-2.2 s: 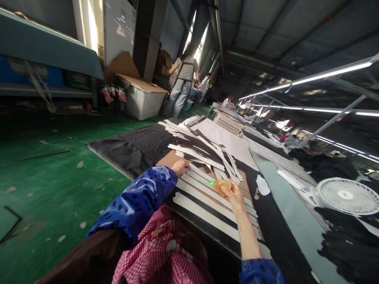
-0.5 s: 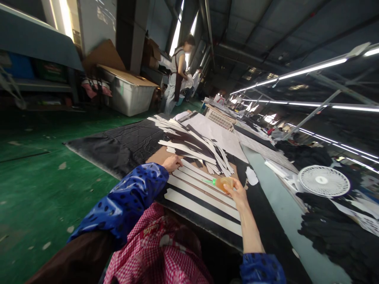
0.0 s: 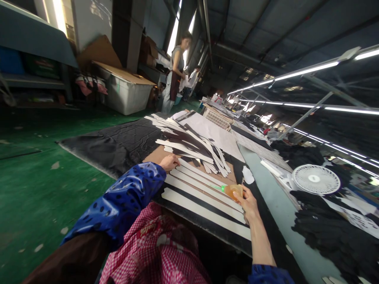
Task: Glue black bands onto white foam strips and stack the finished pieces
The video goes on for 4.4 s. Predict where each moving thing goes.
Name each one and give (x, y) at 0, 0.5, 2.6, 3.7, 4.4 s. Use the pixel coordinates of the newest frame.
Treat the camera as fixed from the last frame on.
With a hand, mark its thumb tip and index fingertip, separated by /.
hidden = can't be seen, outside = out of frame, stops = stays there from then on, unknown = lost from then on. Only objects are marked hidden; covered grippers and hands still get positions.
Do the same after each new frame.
amber glue bottle with green nozzle: (233, 191) (244, 198) (244, 194) (201, 166) (205, 167)
left hand: (175, 164)/(180, 165) (175, 164)/(181, 165) (183, 161)/(183, 158) stops
right hand: (233, 191)/(239, 185) (245, 198)/(250, 192) (246, 193)/(250, 190) (201, 166)/(206, 161) (205, 167)/(210, 163)

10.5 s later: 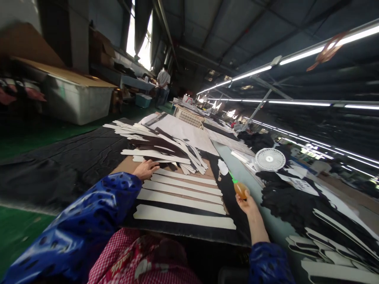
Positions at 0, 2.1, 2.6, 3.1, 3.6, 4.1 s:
right hand: (245, 190)/(240, 188) (293, 197)/(293, 194) unknown

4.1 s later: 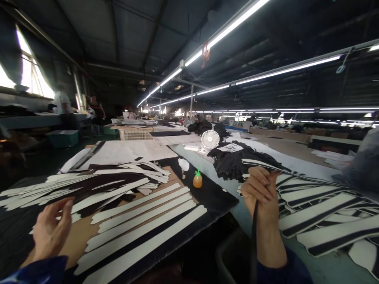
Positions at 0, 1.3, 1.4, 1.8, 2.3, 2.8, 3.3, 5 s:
narrow black band: (255, 222) (164, 265) (163, 266) (156, 241) (158, 249) (173, 239) (178, 220) hidden
left hand: (75, 203)/(76, 202) (149, 226)/(152, 217) (146, 228)/(150, 219) (137, 223)/(137, 223) (138, 218)/(139, 228) (157, 222)/(157, 232) (121, 236)/(136, 223) unknown
right hand: (277, 170)/(266, 177) (158, 211)/(152, 218) (156, 212)/(151, 218) (156, 216)/(147, 228) (158, 217)/(150, 220) (175, 203)/(170, 202) (177, 191)/(174, 192) (178, 175)/(178, 174)

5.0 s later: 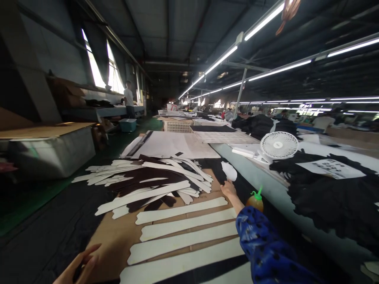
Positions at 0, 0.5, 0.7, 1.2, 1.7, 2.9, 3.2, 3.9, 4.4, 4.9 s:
narrow black band: hidden hidden hidden (65, 274) hidden outside outside outside outside outside
white cloth scrap: (229, 171) (229, 171) (223, 162) (181, 176) (169, 267) outside outside outside outside outside
right hand: (223, 185)/(223, 183) (222, 175)/(222, 177) (219, 170)/(218, 168) (207, 166)/(215, 162) (216, 274)/(220, 244) outside outside outside outside outside

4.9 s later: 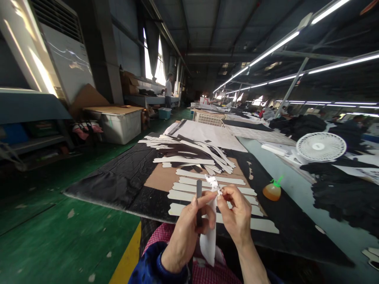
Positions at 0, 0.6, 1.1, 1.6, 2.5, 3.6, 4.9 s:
narrow black band: (199, 207) (197, 206) (193, 193) (195, 194) (190, 207) (196, 193) (195, 194)
white cloth scrap: (210, 217) (217, 221) (206, 220) (208, 223) (216, 202) (205, 196) (207, 217)
left hand: (197, 197)/(217, 195) (192, 193)/(217, 195) (203, 202)/(214, 203) (199, 201)/(214, 198) (185, 191)/(208, 198) (202, 198)/(212, 199) (196, 201)/(212, 195)
right hand: (221, 194)/(221, 199) (219, 195)/(219, 195) (214, 199)/(213, 200) (215, 197)/(216, 202) (230, 200)/(232, 199) (214, 196)/(214, 193) (219, 198)/(222, 194)

